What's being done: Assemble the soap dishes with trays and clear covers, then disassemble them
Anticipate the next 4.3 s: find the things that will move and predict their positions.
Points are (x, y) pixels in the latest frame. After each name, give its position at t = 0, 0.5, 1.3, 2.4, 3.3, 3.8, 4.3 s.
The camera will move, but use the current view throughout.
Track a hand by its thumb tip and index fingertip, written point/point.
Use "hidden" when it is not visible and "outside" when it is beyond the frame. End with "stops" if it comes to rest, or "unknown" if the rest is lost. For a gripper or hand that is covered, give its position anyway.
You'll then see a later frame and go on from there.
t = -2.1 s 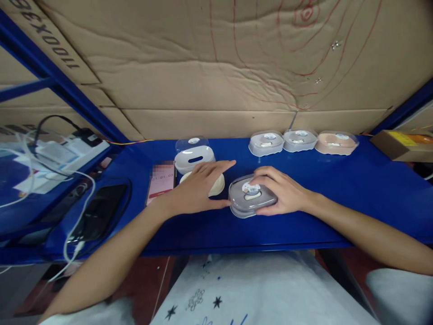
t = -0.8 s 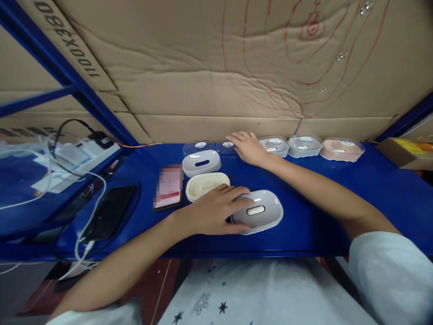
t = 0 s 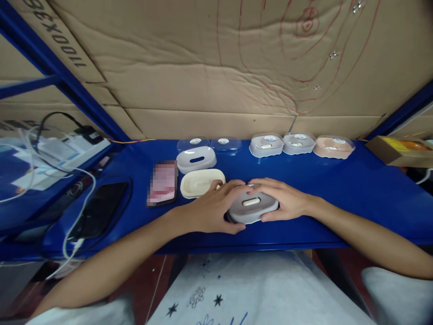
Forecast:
gray slotted soap dish: (252, 205) (254, 207) (255, 203) (235, 159) stops
cream soap tray: hidden hidden hidden (259, 216) (250, 185) (249, 185) (253, 187)
clear soap dish cover: (267, 141) (267, 141) (267, 141) (267, 141) (267, 141) (267, 142) (270, 150)
gray slotted soap dish: (266, 147) (266, 147) (266, 147) (266, 147) (266, 147) (267, 148) (270, 155)
left hand: (242, 228)/(253, 190) (245, 232)/(254, 191) (246, 225)/(252, 181) (244, 239)/(258, 206) (238, 195)/(241, 185) (243, 206)/(247, 187) (243, 208)/(250, 197)
right hand: (260, 222)/(247, 195) (263, 221)/(249, 195) (262, 220)/(255, 193) (264, 182)/(254, 175) (268, 165)/(261, 155) (274, 159)/(269, 146) (273, 161)/(273, 149)

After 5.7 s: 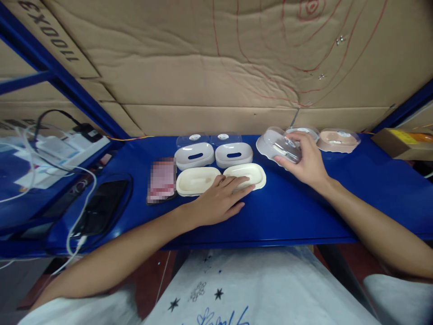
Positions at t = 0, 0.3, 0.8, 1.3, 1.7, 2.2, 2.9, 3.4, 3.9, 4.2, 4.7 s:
clear soap dish cover: (280, 144) (268, 175) (279, 147) (273, 154) (270, 147) (263, 140) stops
gray slotted soap dish: (277, 150) (264, 181) (263, 209) (266, 217) (267, 216) (264, 209) (258, 191) (274, 161) (274, 155) (275, 155) (271, 154)
cream soap tray: hidden hidden hidden hidden hidden hidden (260, 191) (265, 216) (268, 220) stops
left hand: (244, 202)/(256, 187) (253, 213)/(243, 156) (251, 239)/(263, 182) (251, 248)/(268, 198) (250, 248)/(267, 197) (253, 241)/(261, 181) (254, 223)/(247, 164) (252, 241)/(266, 192) (253, 239)/(265, 204) stops
right hand: (276, 157)/(284, 136) (268, 202)/(265, 166) (275, 160)/(281, 143) (279, 159)/(282, 159) (279, 156)/(278, 157) (272, 165)/(264, 161) (268, 219)/(253, 178) (272, 175)/(269, 157) (281, 167)/(272, 159) (280, 167)/(271, 159) (277, 169)/(265, 158)

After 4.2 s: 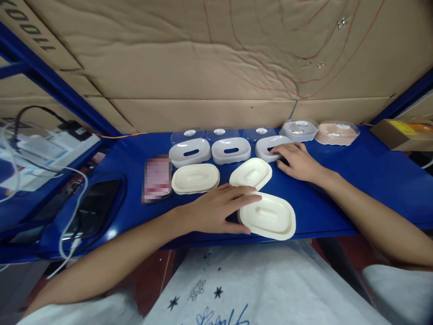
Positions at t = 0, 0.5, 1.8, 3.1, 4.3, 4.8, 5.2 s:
cream soap tray: (251, 174) (251, 174) (241, 173) stops
cream soap tray: (268, 216) (268, 214) (270, 212) (285, 208) (290, 173) stops
clear soap dish cover: (299, 127) (299, 127) (299, 127) (299, 127) (295, 129) (298, 132) (303, 137)
gray slotted soap dish: (298, 134) (298, 134) (298, 134) (298, 134) (293, 134) (297, 137) (301, 143)
left hand: (251, 235)/(262, 200) (252, 232)/(261, 200) (250, 234)/(258, 198) (248, 225)/(255, 213) (244, 213)/(244, 206) stops
right hand: (278, 161)/(270, 154) (275, 163)/(263, 152) (258, 181)/(255, 172) (261, 208)/(256, 193) (298, 140)/(293, 126) (293, 149)/(299, 123) (295, 151)/(302, 129)

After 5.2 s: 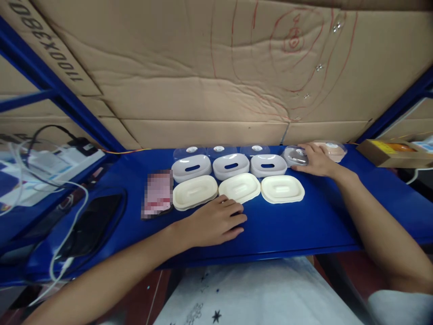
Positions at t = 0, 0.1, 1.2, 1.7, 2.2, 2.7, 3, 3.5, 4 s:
clear soap dish cover: (296, 154) (297, 155) (293, 149) (290, 153) (284, 149) stops
gray slotted soap dish: (295, 160) (295, 160) (262, 228) (261, 227) (261, 226) (251, 200) (253, 200) (280, 154) (311, 160)
cream soap tray: hidden hidden hidden hidden hidden (251, 198) (253, 199) (261, 209) (279, 237)
left hand: (243, 229)/(245, 222) (243, 229)/(247, 221) (248, 269)/(260, 199) (247, 266)/(262, 202) (247, 266)/(263, 205) (242, 223)/(237, 171) (247, 228)/(238, 173) (246, 219)/(241, 175) (248, 255)/(261, 229)
right hand: (290, 166)/(295, 146) (291, 166)/(296, 146) (288, 155)/(292, 138) (299, 162)/(294, 155) (297, 167)/(286, 159) (276, 218)/(261, 174) (267, 222)/(250, 192) (297, 167)/(277, 165) (316, 171)/(315, 166)

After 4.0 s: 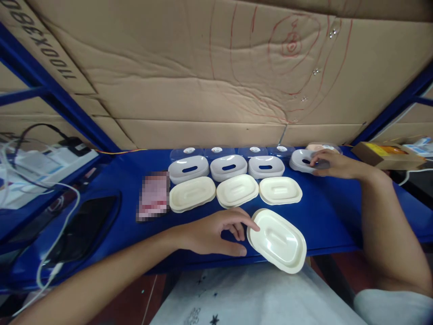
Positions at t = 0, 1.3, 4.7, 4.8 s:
gray slotted soap dish: (308, 162) (300, 167) stops
cream soap tray: (277, 239) (264, 194) (319, 190) (319, 190)
left hand: (247, 258)/(260, 232) (245, 233)/(255, 220) (165, 169)/(163, 151) (169, 172)/(169, 154)
right hand: (313, 173)/(312, 168) (273, 215)/(263, 176) (321, 148)/(327, 142) (318, 150)/(325, 145)

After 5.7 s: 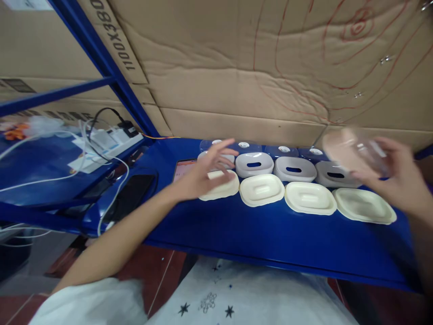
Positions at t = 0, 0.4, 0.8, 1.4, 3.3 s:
clear soap dish cover: (362, 152) (284, 202) (388, 143) hidden (356, 161)
pink slotted soap dish: (353, 154) (279, 208) (286, 225) (288, 247) (387, 186)
cream soap tray: hidden hidden (285, 223) (288, 245) (286, 246)
left hand: (234, 179)/(235, 140) (281, 240)/(265, 173) (275, 263)/(273, 184) (274, 289)/(289, 214) (279, 276)/(294, 224)
right hand: (333, 179)/(352, 141) (289, 238)/(278, 186) (369, 156)/(388, 138) unknown

